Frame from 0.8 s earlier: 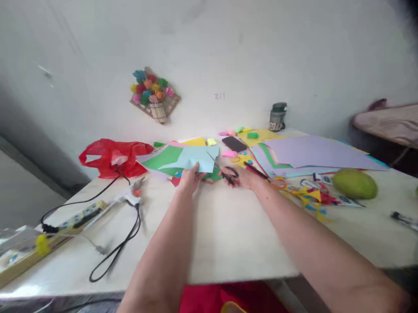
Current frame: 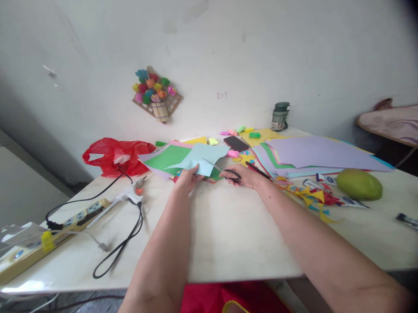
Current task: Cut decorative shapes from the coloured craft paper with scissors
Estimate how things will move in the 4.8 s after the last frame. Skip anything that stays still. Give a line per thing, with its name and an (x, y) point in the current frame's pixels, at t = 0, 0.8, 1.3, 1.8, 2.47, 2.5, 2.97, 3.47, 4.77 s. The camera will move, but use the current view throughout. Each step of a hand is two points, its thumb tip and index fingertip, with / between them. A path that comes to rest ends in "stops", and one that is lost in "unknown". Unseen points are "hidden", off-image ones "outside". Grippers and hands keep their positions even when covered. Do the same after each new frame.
light blue craft paper sheet: (203, 157) (208, 158) (210, 158) (211, 158) (211, 159) stops
right hand: (222, 174)/(222, 178) (223, 179)/(222, 180) (223, 178)/(221, 182) (221, 176)/(222, 181) (222, 179)/(222, 181) (221, 179)/(222, 181) (221, 181)/(220, 182) (221, 184)/(223, 185) (219, 177)/(220, 179)

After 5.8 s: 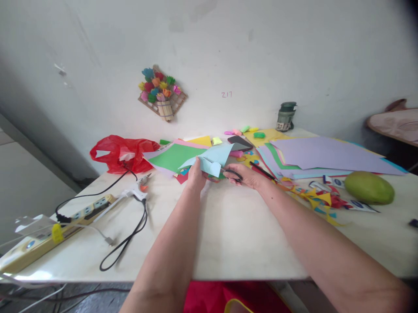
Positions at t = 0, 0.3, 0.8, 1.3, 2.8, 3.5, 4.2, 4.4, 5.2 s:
left hand: (198, 156)/(203, 157) (199, 157)/(204, 157) (196, 159)/(195, 157) (199, 158)/(197, 157) (197, 158)/(197, 156) (194, 158)/(193, 157) (202, 160)/(201, 158) (201, 160)/(202, 158) (197, 158)/(198, 158)

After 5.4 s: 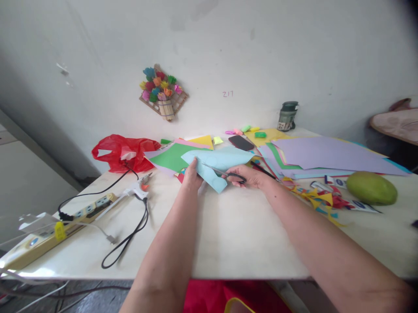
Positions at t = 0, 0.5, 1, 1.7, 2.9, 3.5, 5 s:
right hand: (228, 180)/(226, 181) (224, 177)/(226, 180) (223, 174)/(224, 178) (221, 176)/(221, 174) (225, 174)/(225, 179) (225, 172)/(226, 177) (224, 183)/(221, 179)

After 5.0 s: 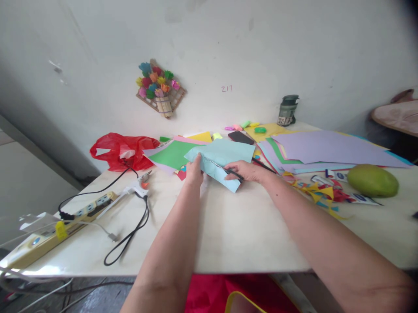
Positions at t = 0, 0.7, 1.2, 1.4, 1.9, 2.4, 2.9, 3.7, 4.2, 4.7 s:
left hand: (200, 153)/(197, 154) (203, 154)/(200, 151) (204, 154)/(201, 152) (202, 154)/(200, 152) (202, 154)/(200, 151) (202, 155)/(202, 152) (204, 155)/(205, 153) (200, 153)/(202, 151) (200, 153)/(202, 153) (209, 161)/(210, 164)
right hand: (224, 179)/(222, 175) (228, 174)/(234, 177) (229, 169)/(233, 175) (229, 171)/(235, 175) (231, 176)/(235, 178) (232, 177)/(238, 178) (230, 178)/(235, 180) (231, 175)/(235, 178) (228, 172)/(231, 175) (228, 171)/(230, 175)

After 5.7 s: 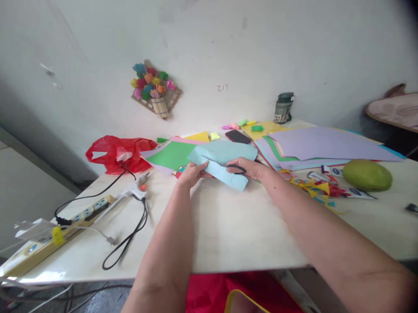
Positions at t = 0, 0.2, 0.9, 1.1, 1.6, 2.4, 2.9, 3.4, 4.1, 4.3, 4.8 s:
left hand: (209, 164)/(210, 163) (209, 163)/(210, 163) (211, 161)/(212, 163) (211, 161)/(213, 163) (212, 160)/(214, 160) (212, 159)/(213, 161) (211, 158)/(212, 161) (209, 156)/(209, 159) (207, 155)/(207, 157) (209, 157)/(210, 158) (212, 158)/(214, 161)

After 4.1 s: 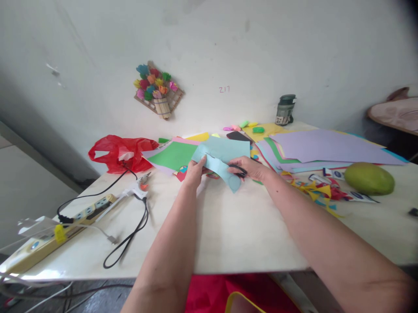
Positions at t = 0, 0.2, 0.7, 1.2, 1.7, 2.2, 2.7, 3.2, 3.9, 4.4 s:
left hand: (208, 156)/(209, 158) (211, 157)/(211, 159) (214, 159)/(216, 162) (214, 159)/(215, 162) (213, 162)/(212, 165) (213, 163)/(214, 165) (213, 164)/(213, 167) (213, 157)/(215, 159) stops

